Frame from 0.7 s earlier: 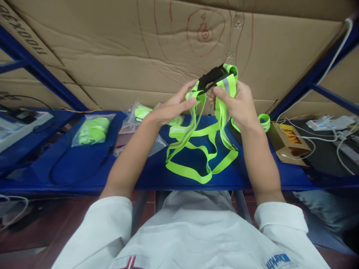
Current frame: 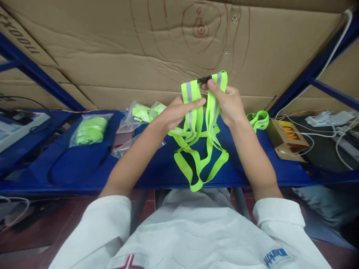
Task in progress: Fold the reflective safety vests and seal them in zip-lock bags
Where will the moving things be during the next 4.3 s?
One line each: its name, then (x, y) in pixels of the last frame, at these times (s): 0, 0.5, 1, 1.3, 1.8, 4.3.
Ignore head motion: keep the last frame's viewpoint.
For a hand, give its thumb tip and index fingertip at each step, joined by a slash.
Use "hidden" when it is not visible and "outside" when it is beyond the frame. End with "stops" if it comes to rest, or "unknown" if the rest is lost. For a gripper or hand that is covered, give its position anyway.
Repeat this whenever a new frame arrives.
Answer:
neon reflective strap vest: (201, 127) (198, 123) (203, 130) (206, 130) (200, 131) (182, 139)
left hand: (207, 101)/(209, 97) (213, 99)/(212, 87) (218, 115)/(219, 103) (223, 117)/(225, 108) (214, 120)/(217, 111) (204, 117)/(215, 120)
right hand: (208, 79)/(201, 87) (210, 75)/(211, 87) (215, 82)/(219, 92) (218, 80)/(223, 86) (208, 97)/(208, 93) unknown

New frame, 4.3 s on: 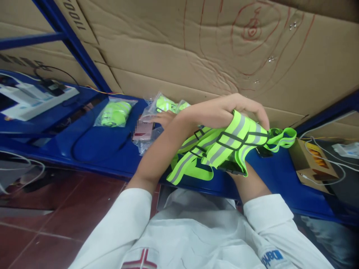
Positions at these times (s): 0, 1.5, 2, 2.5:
neon reflective strap vest: (222, 146) (218, 120) (216, 116) (214, 110)
left hand: (258, 129)/(270, 135) (232, 82)/(240, 78) unknown

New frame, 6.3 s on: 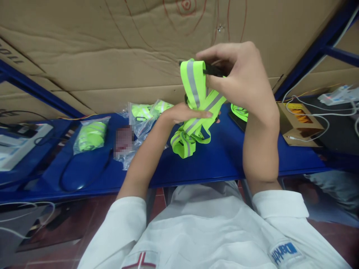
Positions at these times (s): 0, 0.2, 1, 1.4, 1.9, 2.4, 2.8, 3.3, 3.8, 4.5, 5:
neon reflective strap vest: (196, 108) (195, 106) (182, 107) (192, 90) (189, 94) (183, 104) (181, 108) (177, 119) (193, 99) (176, 102) (195, 83)
left hand: (214, 116)/(218, 112) (205, 122)/(209, 117) (196, 116)/(200, 112) (203, 115)/(204, 109) (195, 113)/(198, 101) (204, 115)/(204, 113) (204, 112)/(202, 117) (198, 120)/(199, 119) (201, 123)/(202, 121) (195, 109)/(195, 102) (201, 112)/(204, 103)

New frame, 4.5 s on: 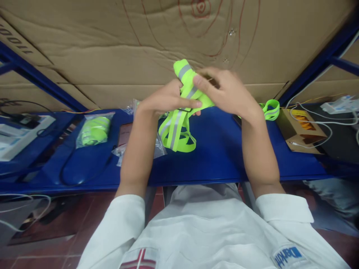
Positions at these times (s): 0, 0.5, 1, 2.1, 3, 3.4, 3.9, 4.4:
neon reflective strap vest: (186, 101) (206, 84) (195, 90) (206, 83) (199, 84) (194, 83) (195, 81) (201, 91)
left hand: (205, 109)/(204, 102) (210, 112)/(212, 104) (204, 109)/(206, 95) (219, 106)/(218, 104) (209, 111)/(212, 105) (208, 112)/(210, 96) (201, 106)/(201, 89) (206, 99)/(215, 70)
right hand: (190, 80)/(194, 88) (207, 56)/(215, 62) (206, 56)/(209, 68) (200, 95)/(196, 48) (198, 80)/(195, 47) (198, 64)/(196, 54) (200, 60)/(198, 71) (196, 74)/(196, 89)

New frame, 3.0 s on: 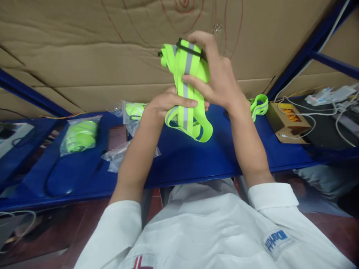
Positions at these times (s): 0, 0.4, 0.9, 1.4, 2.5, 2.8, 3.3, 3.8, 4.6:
neon reflective strap vest: (187, 82) (183, 82) (184, 79) (190, 89) (208, 61) (195, 48) (182, 58) (191, 46) (208, 128)
clear zip-lock bag: (117, 157) (117, 157) (117, 157) (117, 157) (117, 157) (117, 157) (117, 157) (117, 157) (157, 154)
left hand: (200, 108)/(203, 103) (198, 110)/(200, 94) (192, 105)/(191, 88) (195, 97)/(202, 67) (196, 44)/(222, 65) (195, 63)/(191, 47) (197, 93)/(175, 55) unknown
right hand: (185, 78)/(180, 45) (184, 62)/(181, 52) (186, 57)/(186, 69) (184, 73)/(186, 88) (214, 41)/(211, 14) (209, 51)/(203, 21) (185, 61)/(168, 23) (183, 42)/(177, 47) (208, 124)/(207, 124)

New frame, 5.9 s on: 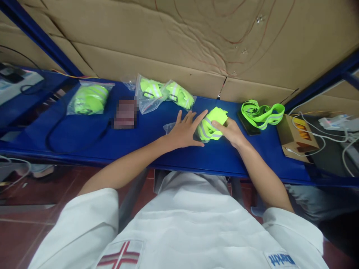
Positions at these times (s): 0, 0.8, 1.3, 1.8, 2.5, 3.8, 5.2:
neon reflective strap vest: (212, 125) (216, 122) (211, 125) (210, 125) (205, 126) (202, 129) (199, 129)
left hand: (204, 145)/(207, 112) (209, 138)/(208, 109) (207, 141)/(208, 110) (204, 140)/(206, 112) (205, 142)/(203, 107) (203, 141)/(207, 114) (199, 135)/(201, 118)
right hand: (212, 121)/(213, 118) (216, 117)/(226, 109) (208, 126)/(220, 113) unknown

